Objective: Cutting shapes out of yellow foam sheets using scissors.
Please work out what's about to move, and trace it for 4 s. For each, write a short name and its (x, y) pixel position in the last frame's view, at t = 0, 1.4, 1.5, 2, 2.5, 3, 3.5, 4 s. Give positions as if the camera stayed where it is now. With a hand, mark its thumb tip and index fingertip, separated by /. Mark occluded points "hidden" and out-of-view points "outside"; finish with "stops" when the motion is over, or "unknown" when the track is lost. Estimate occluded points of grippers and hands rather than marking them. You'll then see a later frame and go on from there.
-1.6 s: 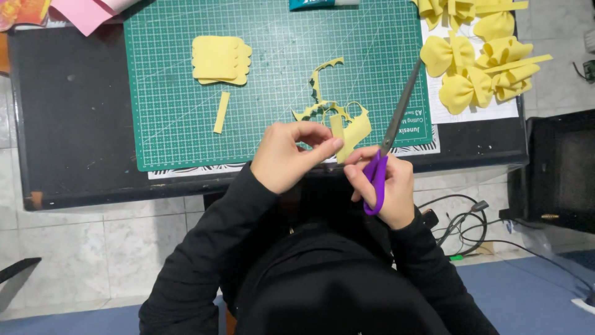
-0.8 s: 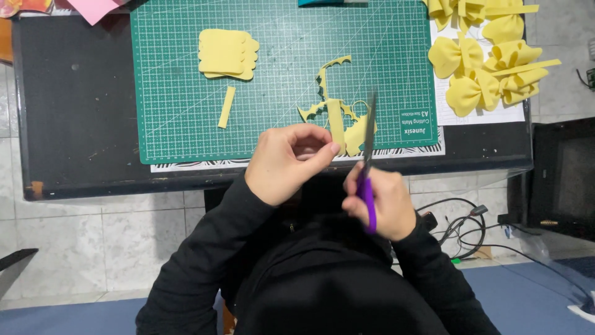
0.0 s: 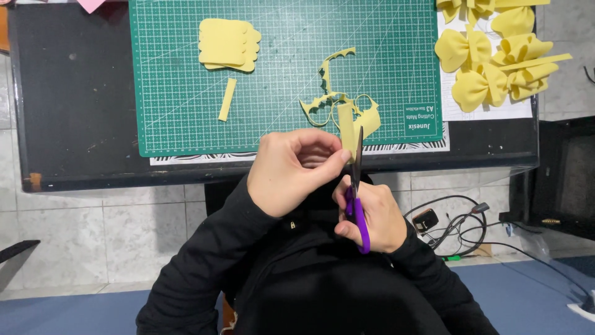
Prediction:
purple-handled scissors: (356, 184) (358, 184) (358, 184) (355, 184) (358, 184) (355, 184) (357, 183) (348, 197)
narrow yellow foam strip: (348, 131) (352, 145) (351, 145) (348, 147) (354, 157) (350, 157) (354, 171) (344, 192)
left hand: (346, 158)/(342, 155) (348, 155)/(346, 152) (347, 155)/(345, 154) (345, 142)/(341, 138) (349, 153)/(347, 150) (347, 143)/(344, 138) (349, 159)/(347, 155) (339, 183)/(338, 177)

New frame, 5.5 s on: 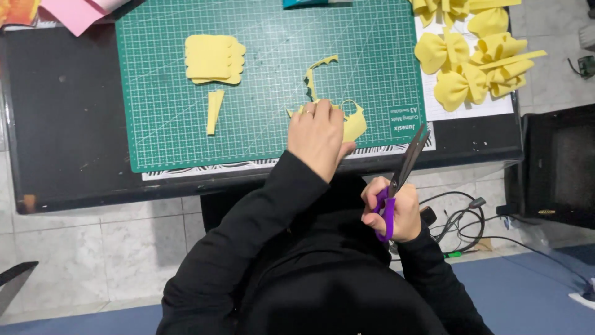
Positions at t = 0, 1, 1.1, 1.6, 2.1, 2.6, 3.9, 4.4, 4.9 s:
purple-handled scissors: (395, 184) (391, 128) (391, 132) (352, 177) (354, 177) stops
wide yellow foam scrap: (353, 126) (338, 122) (333, 116) (327, 116) (332, 121) (332, 125) (336, 137) (336, 138) (341, 147)
left hand: (351, 147)/(336, 117) (342, 147)/(330, 146) (339, 139)/(329, 138) (337, 142)/(321, 147) (338, 148)/(324, 150) (337, 152)/(326, 155) (343, 153)/(327, 156) (342, 151)/(326, 156) (347, 142)/(331, 150)
right hand: (362, 223)/(373, 211) (350, 146)/(354, 141) (350, 156)/(352, 151) (330, 230)/(339, 206) (327, 229)/(339, 206) (329, 228)/(343, 209) (326, 227)/(344, 211) (326, 222)/(349, 214) (324, 221)/(342, 204)

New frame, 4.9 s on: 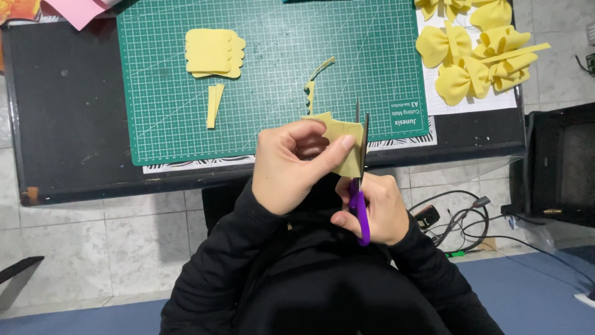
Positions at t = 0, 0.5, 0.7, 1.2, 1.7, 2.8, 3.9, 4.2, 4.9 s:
purple-handled scissors: (361, 177) (360, 177) (364, 175) (362, 175) (362, 173) (389, 141) (367, 181) (350, 186) (349, 180)
wide yellow foam scrap: (345, 145) (342, 146) (348, 153) (345, 153) (347, 159) (321, 168) (308, 148) (314, 153) (316, 160)
left hand: (351, 140)/(334, 148) (349, 140)/(332, 148) (354, 150)/(339, 155) (352, 150)/(336, 157) (349, 160)/(337, 162) (322, 173)/(335, 133) (321, 143)/(318, 142) (333, 150)/(327, 149) (336, 157)/(330, 155)
right hand: (327, 220)/(345, 204) (326, 220)/(348, 210) (330, 224)/(348, 208) (331, 217)/(352, 212) (331, 214)/(350, 211) (347, 167)/(362, 169) (343, 228)/(349, 211) (333, 236)/(341, 216) (323, 229)/(339, 210)

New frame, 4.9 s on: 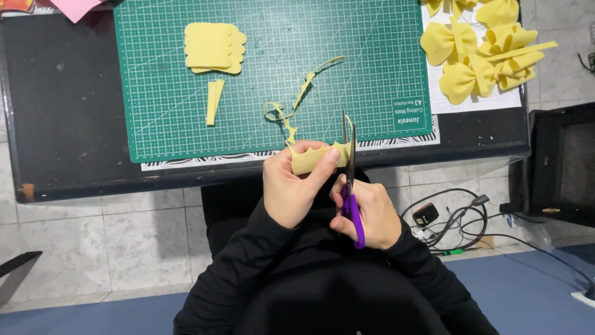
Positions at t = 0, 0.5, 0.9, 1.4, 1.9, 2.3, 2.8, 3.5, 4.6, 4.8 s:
purple-handled scissors: (351, 180) (352, 179) (351, 178) (396, 133) (380, 149) (378, 132) (369, 159) (344, 186) stops
wide yellow foam scrap: (318, 158) (318, 159) (319, 158) (282, 144) (297, 150) (312, 147) (314, 131) (324, 139) (326, 143) (325, 144)
left hand: (339, 156)/(333, 154) (336, 156)/(331, 153) (337, 156)/(331, 153) (300, 145)/(292, 138) (315, 170)/(305, 139) (321, 169)/(315, 140) (318, 148)/(318, 144) (329, 157)/(328, 154) (330, 163)/(330, 158) (327, 153)/(325, 149)
right hand: (324, 229)/(340, 209) (326, 223)/(344, 211) (326, 215)/(348, 216) (357, 154)/(372, 159) (343, 176)/(366, 178) (333, 165)/(359, 164) (338, 196)/(353, 187) (324, 232)/(336, 213) (325, 234)/(346, 225) (323, 233)/(344, 222)

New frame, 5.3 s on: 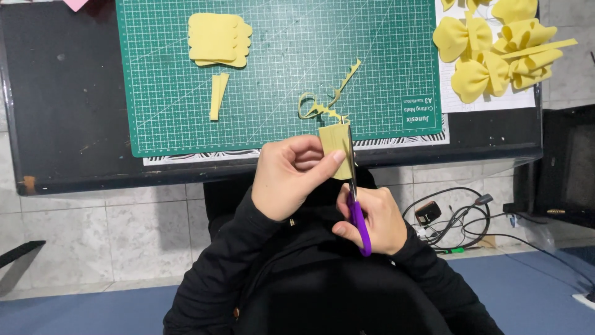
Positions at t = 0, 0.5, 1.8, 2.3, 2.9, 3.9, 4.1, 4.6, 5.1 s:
purple-handled scissors: (354, 187) (350, 187) (359, 180) (363, 176) (355, 167) (391, 131) (385, 129) (399, 134) (346, 185)
wide yellow foam scrap: (337, 150) (333, 152) (347, 169) (336, 162) (270, 138) (323, 145) (332, 139) (341, 128) (340, 122)
long jagged yellow foam trimming: hidden hidden (335, 111) (334, 121) (334, 129) hidden hidden hidden hidden
left hand: (338, 159)/(337, 154) (333, 141)/(331, 134) (348, 154)/(346, 147) (337, 145)/(338, 139) (274, 127)/(265, 112) (325, 155)/(315, 127) (326, 150)/(316, 116) (330, 153)/(328, 147) (333, 150)/(331, 146)
right hand: (329, 231)/(349, 220) (325, 230)/(348, 222) (327, 224)/(347, 211) (331, 214)/(352, 214) (331, 182)/(345, 146) (345, 158)/(366, 158) (341, 160)/(362, 160) (347, 156)/(370, 157) (325, 236)/(334, 214)

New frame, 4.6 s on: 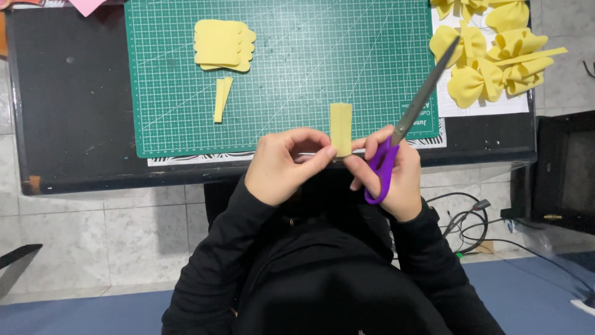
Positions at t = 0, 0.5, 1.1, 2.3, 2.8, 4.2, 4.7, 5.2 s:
purple-handled scissors: (398, 135) (346, 186) (349, 184) (353, 184) (353, 183) (355, 178) (352, 175) (349, 162)
wide yellow foam scrap: (341, 129) (340, 124) (343, 130) (349, 140) (349, 140) (353, 158) (349, 156) (345, 148)
left hand: (330, 154)/(329, 148) (333, 151)/(331, 147) (335, 157)/(334, 154) (342, 155)/(340, 152) (342, 154)/(338, 150) (346, 146)/(344, 144) (344, 146)/(342, 143) (338, 136)/(335, 134)
right hand: (348, 157)/(369, 158) (326, 235)/(334, 214) (325, 231)/(337, 213) (327, 228)/(344, 214) (327, 224)/(348, 219) (326, 221)/(343, 206) (324, 215)/(345, 209) (321, 193)/(342, 195)

